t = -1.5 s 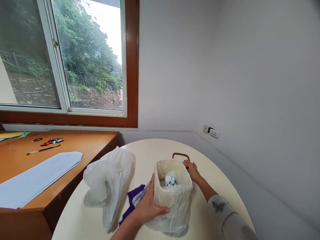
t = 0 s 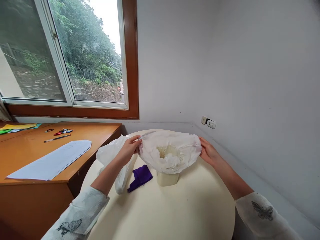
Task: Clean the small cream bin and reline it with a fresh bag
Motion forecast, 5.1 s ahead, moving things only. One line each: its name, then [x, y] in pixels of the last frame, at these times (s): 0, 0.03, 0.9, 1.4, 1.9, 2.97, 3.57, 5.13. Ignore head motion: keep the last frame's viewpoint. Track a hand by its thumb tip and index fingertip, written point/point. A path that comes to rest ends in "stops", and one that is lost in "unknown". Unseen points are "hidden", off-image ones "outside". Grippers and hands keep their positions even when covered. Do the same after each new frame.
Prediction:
used white bin liner with trash: [169, 151] [169, 151] [171, 142] [174, 130] [169, 119] [133, 157] [148, 195] [170, 178]
left hand: [144, 140]/[145, 140] [144, 140]/[145, 140] [167, 107]/[169, 109] [168, 131]/[153, 104] [174, 116]/[174, 114] [146, 136]/[148, 131] [148, 191]/[154, 197] [167, 168]/[166, 169]
right hand: [197, 140]/[196, 140] [198, 140]/[197, 140] [167, 127]/[171, 109] [173, 99]/[172, 99] [169, 65]/[169, 67] [167, 143]/[164, 143] [190, 180]/[189, 185] [191, 189]/[182, 183]

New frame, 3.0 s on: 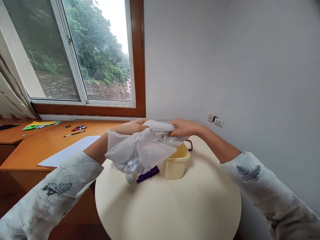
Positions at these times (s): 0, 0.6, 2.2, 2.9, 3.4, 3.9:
used white bin liner with trash: [141, 148] [154, 182] [174, 170] [172, 187] [170, 202] [172, 199]
left hand: [152, 130]/[154, 125] [155, 178]/[160, 184] [172, 160]/[171, 161] unknown
right hand: [172, 137]/[169, 137] [194, 171]/[193, 176] [194, 180]/[185, 175] [158, 216]/[151, 197] [174, 147]/[166, 146] [166, 164]/[165, 163]

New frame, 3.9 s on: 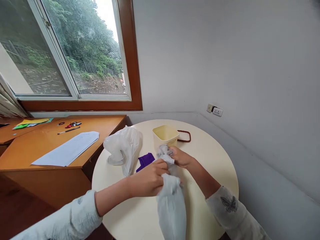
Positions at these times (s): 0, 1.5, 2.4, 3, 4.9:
used white bin liner with trash: [170, 195] [172, 177] [171, 182] [169, 178] hidden
purple cloth: [146, 161] [146, 161] [146, 161] [146, 161] [148, 154]
left hand: [170, 185]/[171, 189] [170, 165]/[170, 166] [169, 159]/[169, 164] [166, 156]/[167, 165] [154, 161]/[154, 156]
right hand: [163, 159]/[163, 158] [173, 160]/[172, 158] [168, 160]/[170, 163] [170, 156]/[169, 160] unknown

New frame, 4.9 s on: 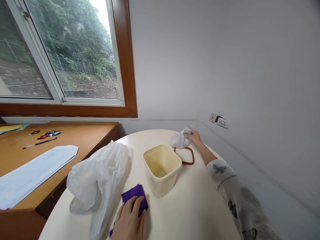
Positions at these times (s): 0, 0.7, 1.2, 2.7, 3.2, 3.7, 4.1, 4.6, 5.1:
small cream bin: [162, 170] [162, 170] [162, 170] [170, 199] [172, 199] [179, 210] [176, 206] [173, 198] [169, 196]
purple cloth: [134, 199] [124, 218] outside [156, 188] [160, 206] [167, 235] [165, 226] outside outside
left hand: [142, 212]/[144, 199] [116, 200]/[119, 201] [142, 204]/[123, 170] outside/[150, 213] outside/[156, 214] [166, 237]/[165, 228] [165, 236]/[162, 222] [158, 231]/[156, 190] [161, 221]/[143, 187]

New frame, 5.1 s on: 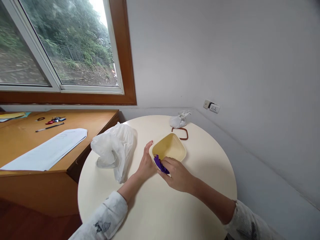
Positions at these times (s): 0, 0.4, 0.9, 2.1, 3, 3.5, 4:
small cream bin: [169, 153] [171, 157] [168, 150] [170, 154] [163, 146] [160, 150] [161, 147]
purple cloth: [161, 165] [166, 157] [171, 167] hidden [188, 141] [153, 132] [176, 157]
left hand: [164, 164]/[151, 143] [165, 167]/[162, 147] [161, 165]/[157, 137] [162, 167]/[157, 145] [161, 164]/[147, 138] [161, 165]/[150, 138] [159, 166]/[146, 138]
right hand: [162, 169]/[161, 170] [167, 161]/[164, 161] [177, 166]/[169, 162] unknown

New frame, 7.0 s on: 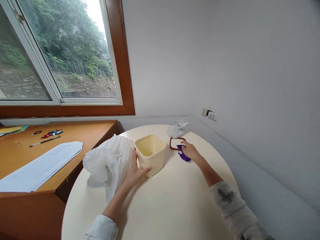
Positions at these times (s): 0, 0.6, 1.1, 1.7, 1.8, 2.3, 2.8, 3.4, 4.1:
brown bin rim ring: [178, 144] [181, 162] [178, 180] [176, 180] [175, 179] [175, 180] [175, 180] [176, 179] [172, 175]
purple cloth: [183, 154] [189, 182] [199, 158] [166, 167] [164, 168] [166, 186] [179, 194] [182, 168] [190, 157]
left hand: [151, 166]/[135, 147] [144, 162]/[132, 152] [172, 192]/[170, 176] [172, 192]/[169, 186] [171, 191]/[168, 180] [169, 188]/[164, 166] [174, 201]/[169, 190] [172, 195]/[169, 191] [167, 190]/[167, 189]
right hand: [184, 146]/[181, 144] [187, 177]/[183, 174] [201, 153]/[197, 152] [171, 173]/[163, 167] [169, 175]/[161, 169] [169, 188]/[162, 189] [181, 190]/[184, 195] [186, 169]/[181, 168] [193, 151]/[191, 152]

